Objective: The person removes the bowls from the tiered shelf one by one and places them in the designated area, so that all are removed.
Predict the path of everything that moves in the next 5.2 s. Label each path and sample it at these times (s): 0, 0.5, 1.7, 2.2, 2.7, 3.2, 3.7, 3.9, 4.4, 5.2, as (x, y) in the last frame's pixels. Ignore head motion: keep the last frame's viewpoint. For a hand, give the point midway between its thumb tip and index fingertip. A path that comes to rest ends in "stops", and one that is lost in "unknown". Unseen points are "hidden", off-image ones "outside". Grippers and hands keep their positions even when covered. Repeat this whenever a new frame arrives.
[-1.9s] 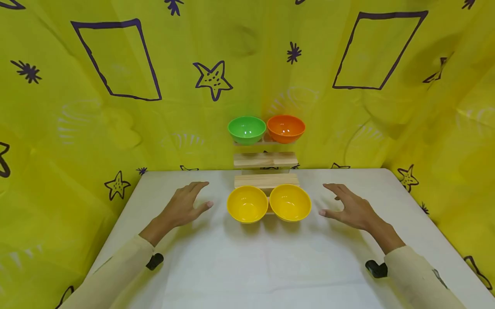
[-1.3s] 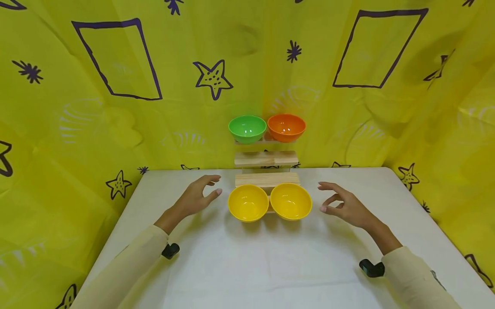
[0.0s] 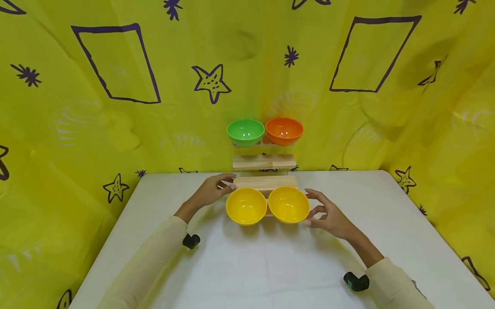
yellow plastic bowl: (289, 205) (289, 205) (289, 205) (291, 203) (294, 205) (297, 209) (298, 217) (298, 220) (293, 232) (284, 243)
right hand: (308, 206) (306, 207) (297, 205) (299, 203) (303, 205) (306, 210) (307, 217) (307, 220) (303, 231) (294, 242)

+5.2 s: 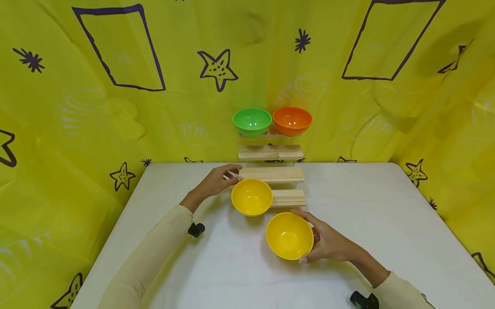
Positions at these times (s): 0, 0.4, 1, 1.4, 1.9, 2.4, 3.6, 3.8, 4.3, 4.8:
yellow plastic bowl: (290, 236) (283, 242) (267, 248) (255, 251) (242, 251) (233, 250) stops
right hand: (300, 235) (292, 239) (277, 245) (263, 248) (249, 246) (241, 246) (239, 249) (241, 248) (254, 248) (277, 242)

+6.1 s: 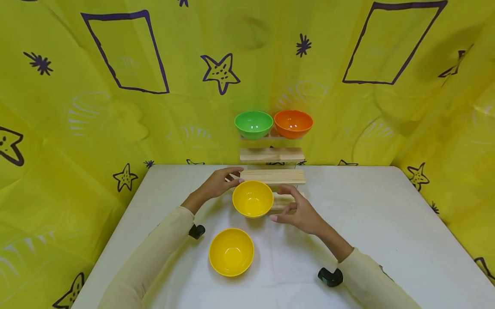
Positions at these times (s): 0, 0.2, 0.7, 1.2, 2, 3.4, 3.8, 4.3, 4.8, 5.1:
yellow plastic bowl: (253, 199) (253, 199) (253, 199) (253, 199) (253, 199) (263, 208) (271, 211) (277, 218) (279, 223) (280, 227)
right hand: (278, 201) (275, 199) (268, 197) (264, 198) (262, 198) (271, 207) (279, 210) (285, 218) (288, 223) (288, 226)

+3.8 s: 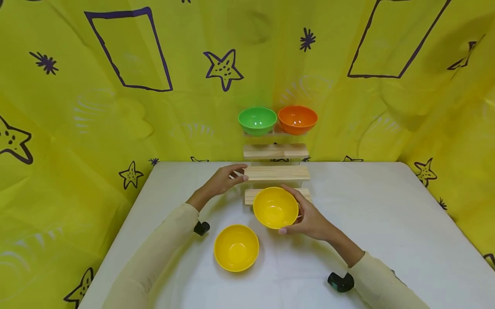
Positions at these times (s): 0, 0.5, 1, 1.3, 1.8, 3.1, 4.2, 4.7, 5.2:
yellow plastic bowl: (275, 208) (281, 215) (284, 220) (284, 223) (286, 231) (283, 245) stops
right hand: (283, 207) (290, 215) (292, 219) (293, 223) (293, 231) (292, 243) (291, 245) (294, 245) (311, 226)

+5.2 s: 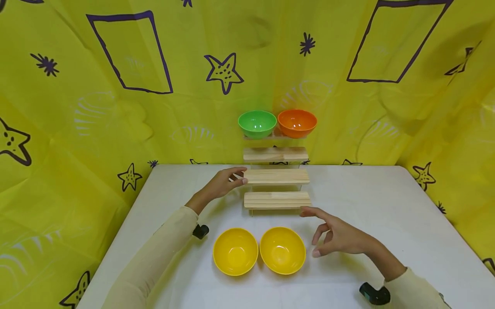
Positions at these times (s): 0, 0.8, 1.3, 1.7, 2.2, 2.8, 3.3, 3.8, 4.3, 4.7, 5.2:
orange plastic bowl: (297, 124) (297, 124) (297, 124) (297, 124) (297, 124) (297, 124) (298, 124) (301, 124) (306, 131) (312, 143) (326, 162)
right hand: (311, 229) (324, 159) (324, 131) (319, 123) (313, 119) (307, 117) (307, 120) (310, 120) (316, 128) (322, 142) (335, 162)

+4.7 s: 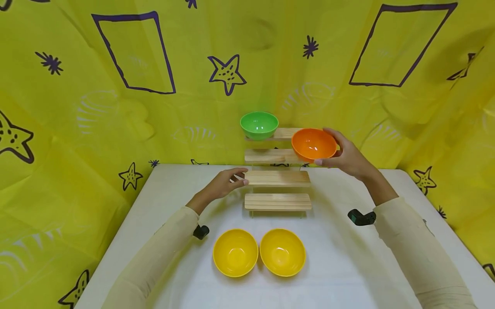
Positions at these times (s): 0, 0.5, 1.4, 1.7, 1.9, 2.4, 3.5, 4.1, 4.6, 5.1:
orange plastic bowl: (314, 145) (327, 165) (339, 193) (339, 203) (339, 210) (337, 226) (329, 245) stops
right hand: (324, 144) (337, 164) (348, 193) (348, 204) (348, 211) (346, 227) (338, 245) (338, 248) (340, 248) (350, 227)

